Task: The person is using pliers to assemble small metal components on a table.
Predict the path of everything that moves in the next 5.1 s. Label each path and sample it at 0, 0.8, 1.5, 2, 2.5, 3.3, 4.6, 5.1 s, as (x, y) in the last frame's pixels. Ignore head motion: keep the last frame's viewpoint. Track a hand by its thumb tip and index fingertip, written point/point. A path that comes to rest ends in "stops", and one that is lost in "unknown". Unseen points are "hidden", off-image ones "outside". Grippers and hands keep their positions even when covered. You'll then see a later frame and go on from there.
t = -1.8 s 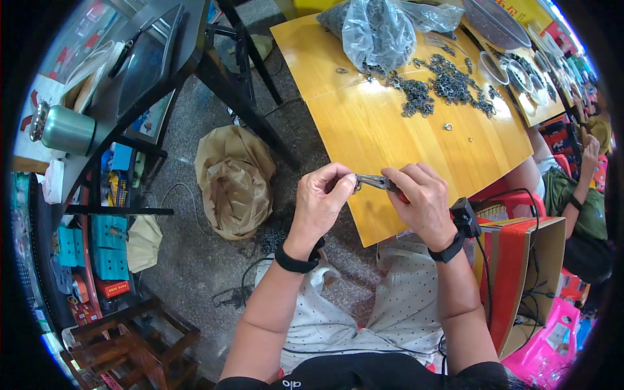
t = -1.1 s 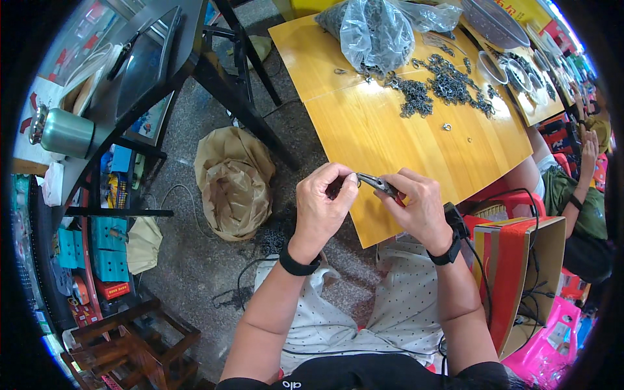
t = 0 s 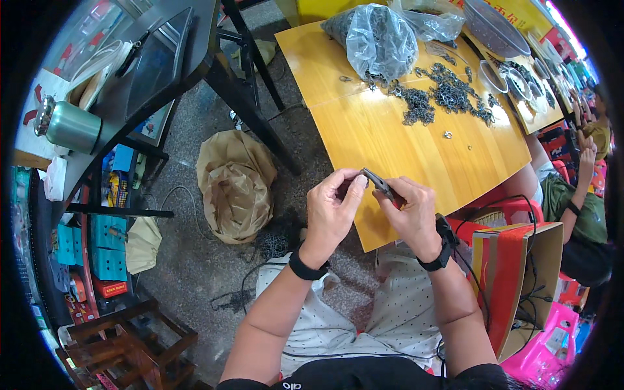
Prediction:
red-handled needle-nose pliers: (383, 186) (383, 190) (384, 188) (382, 190) (381, 189) (403, 169) (405, 172) (408, 173)
short dark metal chain: (360, 174) (351, 182) (356, 183) (350, 183) (349, 183) (366, 181) (371, 188) (372, 185)
left hand: (361, 179)/(361, 178) (353, 179)/(349, 179) (350, 181)/(353, 184) (351, 180)/(348, 180) (350, 182)/(347, 184) (362, 184)/(359, 184) (365, 186)/(364, 184) (365, 187)/(366, 184)
right hand: (379, 195)/(384, 188) (378, 198)/(383, 189) (386, 193)/(386, 183) (375, 198)/(381, 190) (382, 197)/(382, 187) (386, 183)/(385, 180) (377, 189)/(384, 182) (379, 185)/(392, 183)

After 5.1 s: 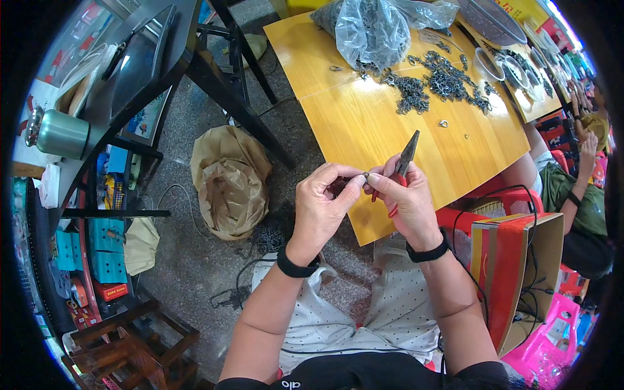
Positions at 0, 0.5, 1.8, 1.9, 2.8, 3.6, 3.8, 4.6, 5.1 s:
red-handled needle-nose pliers: (403, 164) (379, 184) (375, 182) (375, 182) (384, 178) (385, 164) (381, 169) (397, 140) (394, 116)
short dark metal chain: (366, 176) (350, 174) (348, 182) (347, 182) (346, 174) (359, 176) (359, 177) (361, 165) (367, 178)
dark metal lobster clasp: hidden hidden hidden hidden (360, 171) (393, 123) (393, 123) hidden hidden
left hand: (358, 179)/(359, 176) (345, 175)/(343, 172) (342, 175)/(348, 181) (342, 175)/(349, 181) (342, 164)/(350, 159) (351, 168)/(361, 161) (356, 168)/(366, 161) (356, 161)/(354, 160) (359, 167)/(360, 167)
right hand: (372, 177)/(386, 174) (373, 194)/(375, 180) (380, 190)/(376, 176) (381, 189)/(376, 175) (386, 184)/(382, 172) (375, 178)/(375, 158) (368, 184)/(364, 170) (391, 152)/(396, 145) (399, 123)/(400, 114)

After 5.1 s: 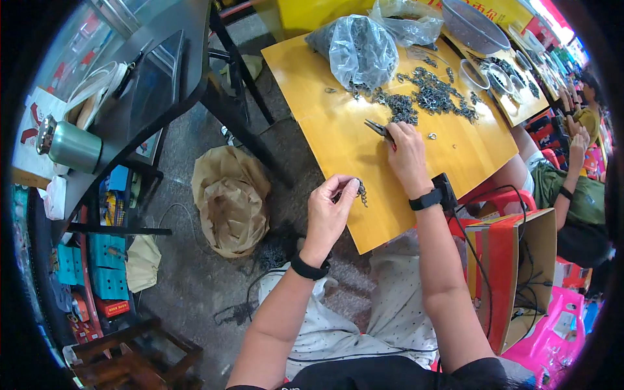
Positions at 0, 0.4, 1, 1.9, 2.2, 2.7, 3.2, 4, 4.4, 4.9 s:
red-handled needle-nose pliers: (384, 133) (370, 177) (381, 178) (369, 177) (374, 174) (372, 176) (372, 175) (367, 180) (388, 165) (382, 166)
short dark metal chain: (362, 192) (346, 181) (355, 180) (351, 186) (347, 184) (353, 181) stops
left hand: (354, 182)/(355, 182) (339, 174)/(344, 174) (346, 182)/(346, 176) (346, 178)/(348, 178) (341, 176)/(343, 176) (351, 181)/(348, 175) (350, 183)/(347, 178) stops
right hand: (389, 138)/(389, 130) (359, 198)/(350, 186) (368, 182)/(365, 173) (360, 186)/(364, 169) (362, 189)/(361, 172) (360, 185)/(359, 176) (362, 185)/(362, 177) (367, 188)/(365, 179) (367, 180)/(369, 176) (365, 179)/(372, 175)

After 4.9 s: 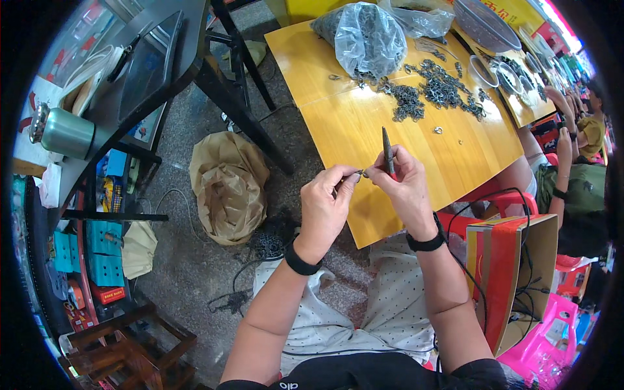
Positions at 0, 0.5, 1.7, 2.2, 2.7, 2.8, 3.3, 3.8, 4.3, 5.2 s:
red-handled needle-nose pliers: (388, 158) (380, 169) (379, 169) (375, 174) stops
short dark metal chain: (359, 173) (357, 169) (356, 169) (350, 166) stops
right hand: (369, 170)/(377, 166) (370, 171)/(375, 163) (367, 171)/(375, 164) (367, 185)/(374, 170) (368, 185)/(374, 176) stops

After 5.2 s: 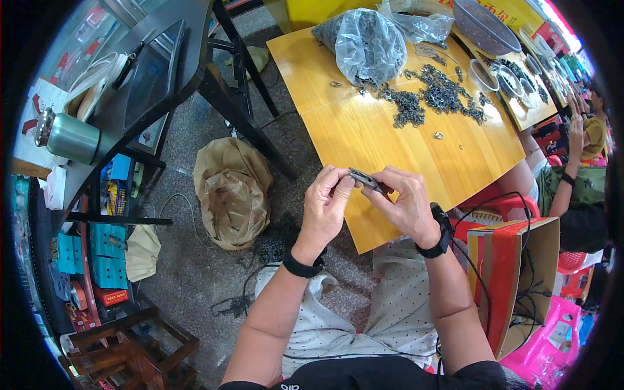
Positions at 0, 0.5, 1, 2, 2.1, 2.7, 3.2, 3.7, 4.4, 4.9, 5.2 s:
red-handled needle-nose pliers: (372, 183) (372, 184) (391, 166) stops
metal lobster clasp: (438, 135) (438, 135) (438, 135) (433, 142) (403, 153) (366, 182) (404, 154) (388, 149) stops
small metal jump ring: (460, 146) (460, 146) (460, 146) (460, 146) (460, 146) (460, 146) (460, 146) (428, 155) (366, 173) (362, 174) (357, 176)
left hand: (353, 179)/(354, 179) (351, 179)/(357, 182) (338, 172)/(347, 176) (352, 179)/(356, 183) (351, 179)/(354, 182) (357, 180)/(356, 177) (347, 179)/(348, 177) (349, 177)/(350, 177) (357, 179)/(355, 177) (356, 179)/(353, 177) (351, 178)/(350, 175)
right hand: (366, 190)/(372, 184) (366, 191)/(372, 186) (380, 174)/(391, 164) (433, 139)/(432, 133) (407, 150)/(401, 140) (373, 179)/(372, 172) (407, 154)/(408, 151) (458, 146)/(461, 142) (368, 175)/(378, 167) (364, 175)/(375, 170) (363, 178)/(369, 175)

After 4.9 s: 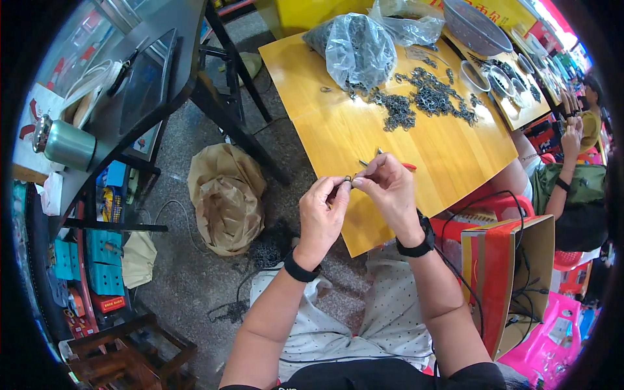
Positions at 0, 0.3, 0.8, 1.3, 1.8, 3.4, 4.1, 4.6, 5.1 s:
metal lobster clasp: (378, 152) (378, 152) (378, 152) (378, 152) (378, 152) (378, 152) (363, 170) (350, 184) (350, 187)
right hand: (355, 179)/(365, 174) (354, 182)/(360, 179) (359, 181)/(360, 180) (359, 184)/(362, 182) (360, 182)/(363, 181) (354, 182)/(357, 179) (376, 159)/(379, 145) (351, 190)/(358, 178) (352, 192)/(360, 186)

